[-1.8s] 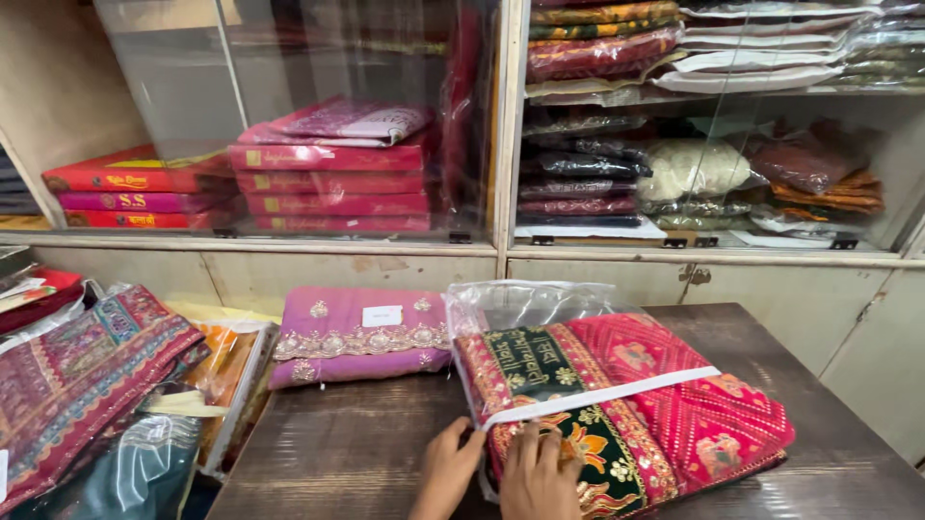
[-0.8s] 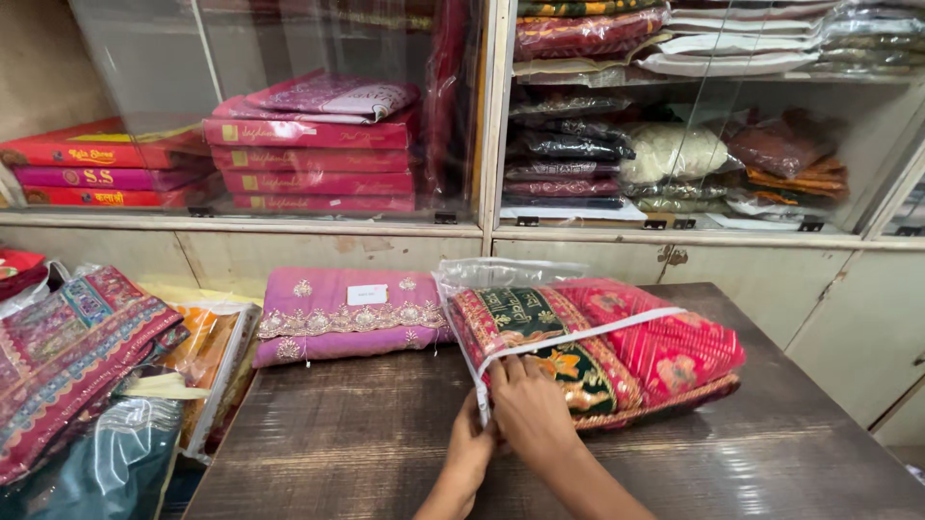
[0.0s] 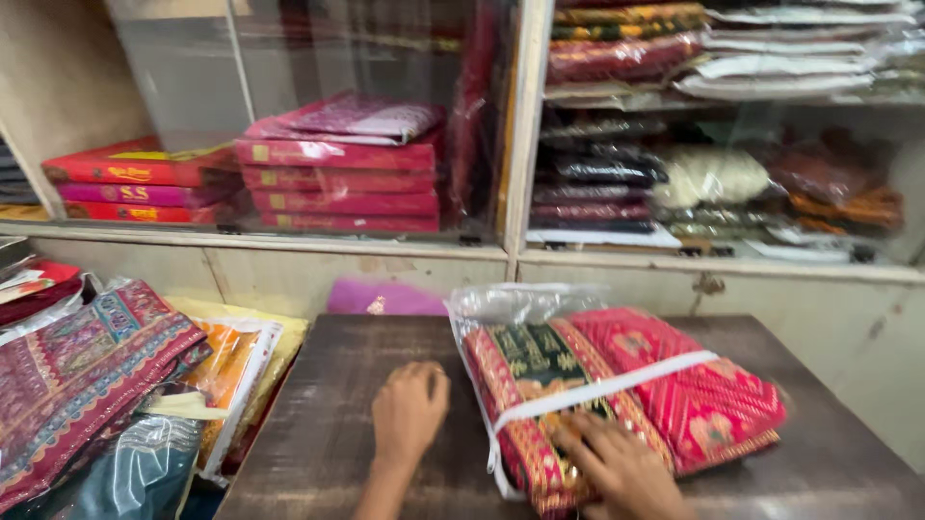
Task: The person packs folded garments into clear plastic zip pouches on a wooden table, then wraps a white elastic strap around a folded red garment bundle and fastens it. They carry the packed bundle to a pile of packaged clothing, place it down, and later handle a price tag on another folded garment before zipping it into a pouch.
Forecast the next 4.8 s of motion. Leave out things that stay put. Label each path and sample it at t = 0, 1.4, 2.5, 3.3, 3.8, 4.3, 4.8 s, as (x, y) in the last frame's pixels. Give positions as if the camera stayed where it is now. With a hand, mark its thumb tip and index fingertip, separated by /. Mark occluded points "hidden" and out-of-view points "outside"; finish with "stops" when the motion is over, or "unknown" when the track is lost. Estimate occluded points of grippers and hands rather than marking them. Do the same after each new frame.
red and green folded saree: (619, 397) (538, 367) (507, 371) (514, 362) (516, 363) (508, 360) (502, 364)
clear zip pouch with white trim: (556, 354) (521, 328) (497, 341) (515, 359) (519, 363) (510, 360) (502, 367)
left hand: (445, 374)/(443, 372) (439, 423)/(464, 398) (493, 424)/(497, 408) (428, 432)/(425, 422) (406, 446)/(425, 457) (402, 461)/(399, 466) (381, 455)/(371, 427)
right hand: (590, 484)/(561, 427) (539, 412)/(535, 349) (516, 425)/(501, 372) (508, 446)/(499, 385) (456, 458)/(425, 429) (427, 460)/(407, 417) (420, 458)/(391, 424)

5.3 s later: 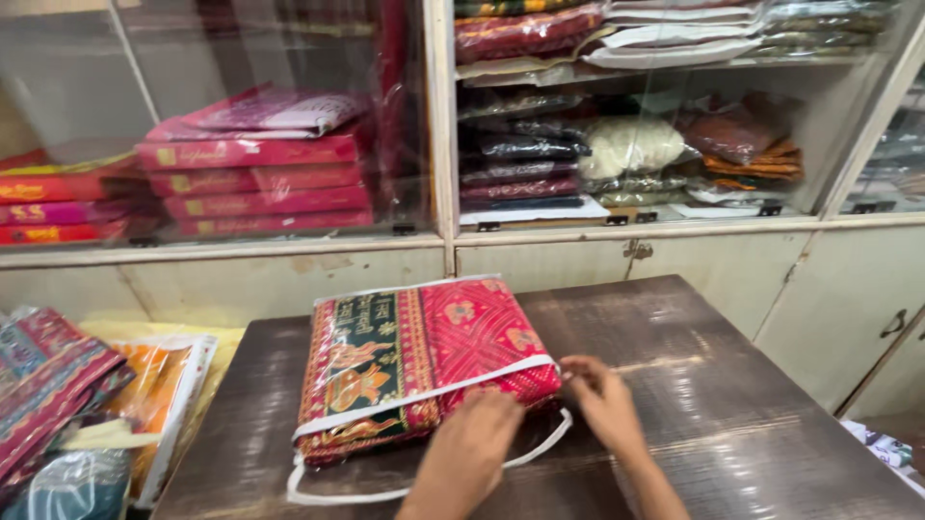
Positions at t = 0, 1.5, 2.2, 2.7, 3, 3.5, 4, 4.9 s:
red and green folded saree: (426, 361) (403, 364) (422, 370) (434, 369) (440, 359) (442, 352) stops
clear zip pouch with white trim: (426, 364) (403, 368) (421, 373) (433, 374) (441, 364) (443, 359) (451, 354) (453, 353)
left hand: (496, 435)/(512, 400) (501, 434)/(511, 409) (548, 415)/(555, 393) (477, 441)/(497, 400) (406, 460)/(404, 417) (357, 442)/(365, 404) (354, 436)/(355, 401) (344, 441)/(341, 431)
right hand: (567, 376)/(563, 360) (545, 424)/(553, 420) (573, 407)/(576, 404) (583, 410)/(589, 396) (556, 402)/(559, 360) (519, 406)/(514, 357) (552, 411)/(534, 354) (340, 422)/(347, 394)

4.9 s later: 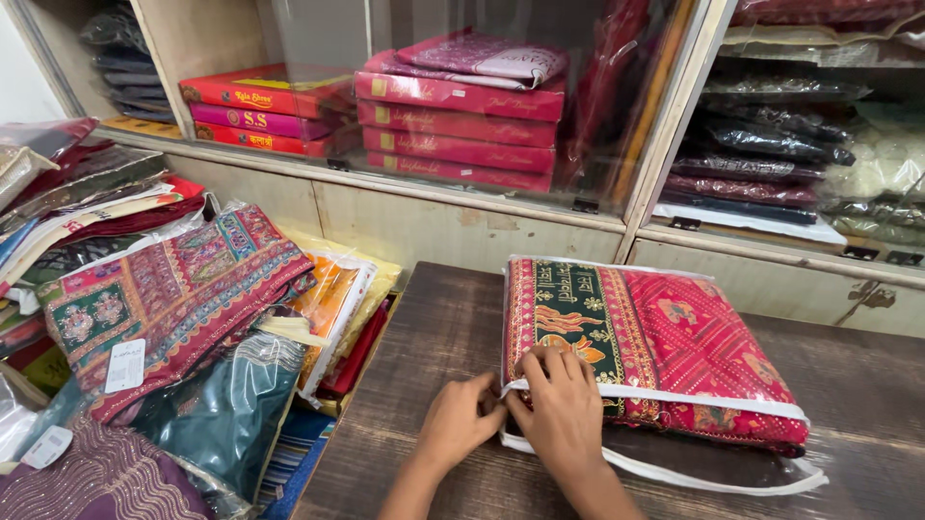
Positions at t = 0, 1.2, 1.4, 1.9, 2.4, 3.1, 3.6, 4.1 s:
left hand: (502, 406)/(497, 395) (501, 415)/(496, 413) (509, 432)/(490, 425) (492, 403)/(497, 414) (490, 396)/(493, 396) (553, 422)/(549, 409) (565, 428)/(567, 407) (556, 427)/(571, 404)
right hand: (512, 389)/(527, 364) (537, 416)/(539, 400) (538, 417)/(540, 401) (538, 416)/(540, 401) (512, 414)/(521, 404) (602, 406)/(595, 411) (613, 433)/(610, 412) (581, 431)/(573, 450)

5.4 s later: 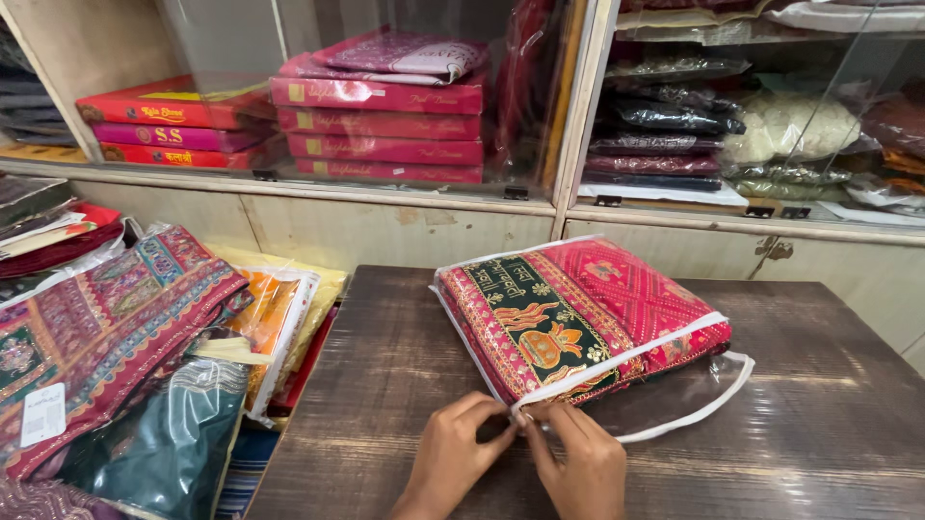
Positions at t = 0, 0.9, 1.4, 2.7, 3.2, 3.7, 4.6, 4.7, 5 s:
red and green folded saree: (578, 321) (574, 312) (572, 318) (538, 318) (535, 321) (524, 320) (508, 321) (509, 319) (499, 312)
clear zip pouch with white trim: (581, 326) (577, 318) (572, 320) (537, 321) (535, 323) (523, 324) (507, 324) (508, 321) (498, 314)
left hand: (514, 427)/(504, 409) (494, 403)/(480, 391) (473, 404)/(453, 398) (575, 385)/(579, 370) (582, 383)/(581, 362) (571, 383)/(571, 364) (641, 384)/(634, 383) (643, 384)/(636, 382) (635, 352)/(634, 344)
right hand: (527, 421)/(534, 411) (488, 400)/(499, 395) (550, 375)/(557, 375) (615, 386)/(620, 381) (653, 381)/(661, 378) (683, 380)/(676, 382) (674, 382)/(667, 382) (673, 382)/(666, 381) (640, 386)/(624, 397)

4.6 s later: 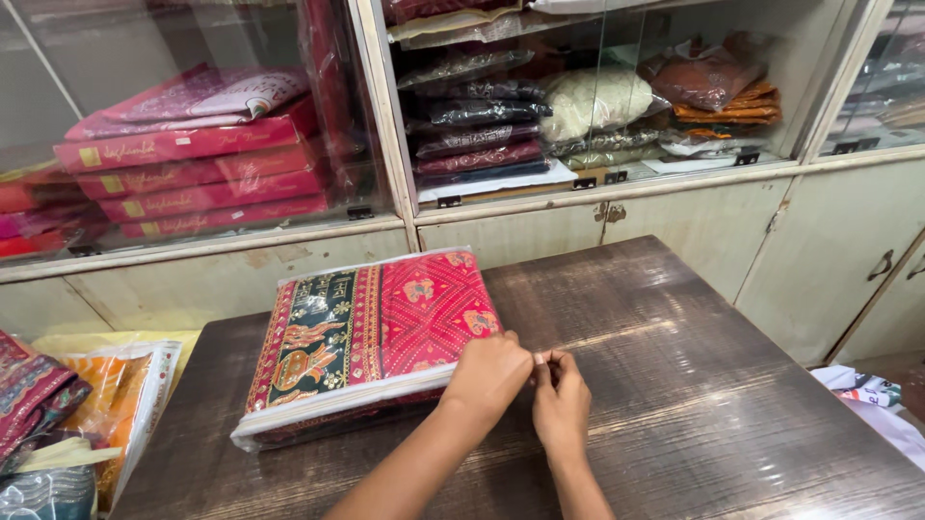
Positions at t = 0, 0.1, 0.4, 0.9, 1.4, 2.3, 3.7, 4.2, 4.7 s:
red and green folded saree: (376, 341) (376, 338) (364, 334) (372, 330) (381, 404) (327, 406) outside outside hidden
clear zip pouch with white trim: (376, 344) (376, 341) (364, 337) (372, 333) (382, 407) (327, 406) outside outside hidden
left hand: (512, 369)/(507, 369) (515, 368)/(509, 367) (491, 342)/(490, 334) (365, 350)/(341, 329) (384, 387)/(366, 361) (361, 406)/(329, 371) outside unknown
right hand: (542, 359)/(539, 360) (542, 359)/(538, 358) (522, 368)/(512, 382) (494, 361)/(506, 328) (512, 350)/(534, 353) (377, 401)/(367, 354) outside outside unknown

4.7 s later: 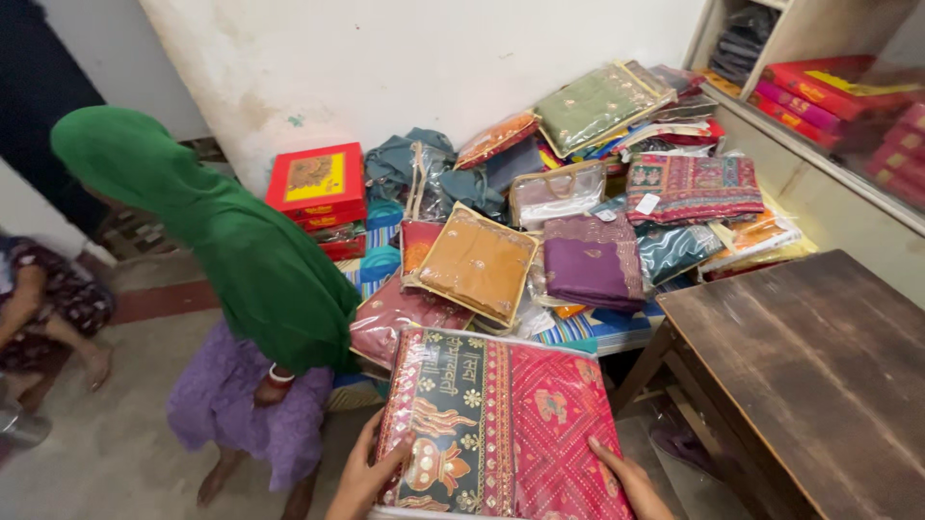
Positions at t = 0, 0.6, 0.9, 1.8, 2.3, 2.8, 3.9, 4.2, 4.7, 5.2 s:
red and green folded saree: (499, 426) (488, 332) (467, 272) (453, 211) hidden hidden hidden hidden hidden hidden
clear zip pouch with white trim: (499, 426) (487, 334) (467, 275) (453, 211) hidden hidden hidden hidden hidden hidden
pink-purple embroidered folded saree: hidden hidden hidden hidden hidden hidden (791, 396) (795, 437) (794, 468) (831, 375)
dark wooden table: (817, 383) (817, 383) (817, 383) (817, 383) (912, 452) (917, 472) outside stops
left hand: (411, 440)/(391, 408) (398, 310)/(398, 311) (366, 255)/(392, 258) (495, 244)/(497, 237) (674, 296)/(683, 289) (732, 328)/(732, 304) (696, 374)/(719, 372) (743, 397)/(768, 398) (768, 398)/(792, 399) (773, 399)/(785, 366)
right hand: (591, 435)/(578, 448) (560, 349)/(548, 362) (534, 299)/(524, 311) (517, 277)/(522, 280) (718, 309)/(734, 304) (722, 316)/(740, 318) (726, 381)/(734, 382) (756, 415)/(762, 421) (775, 431)/(806, 447) (821, 372)/(833, 381)

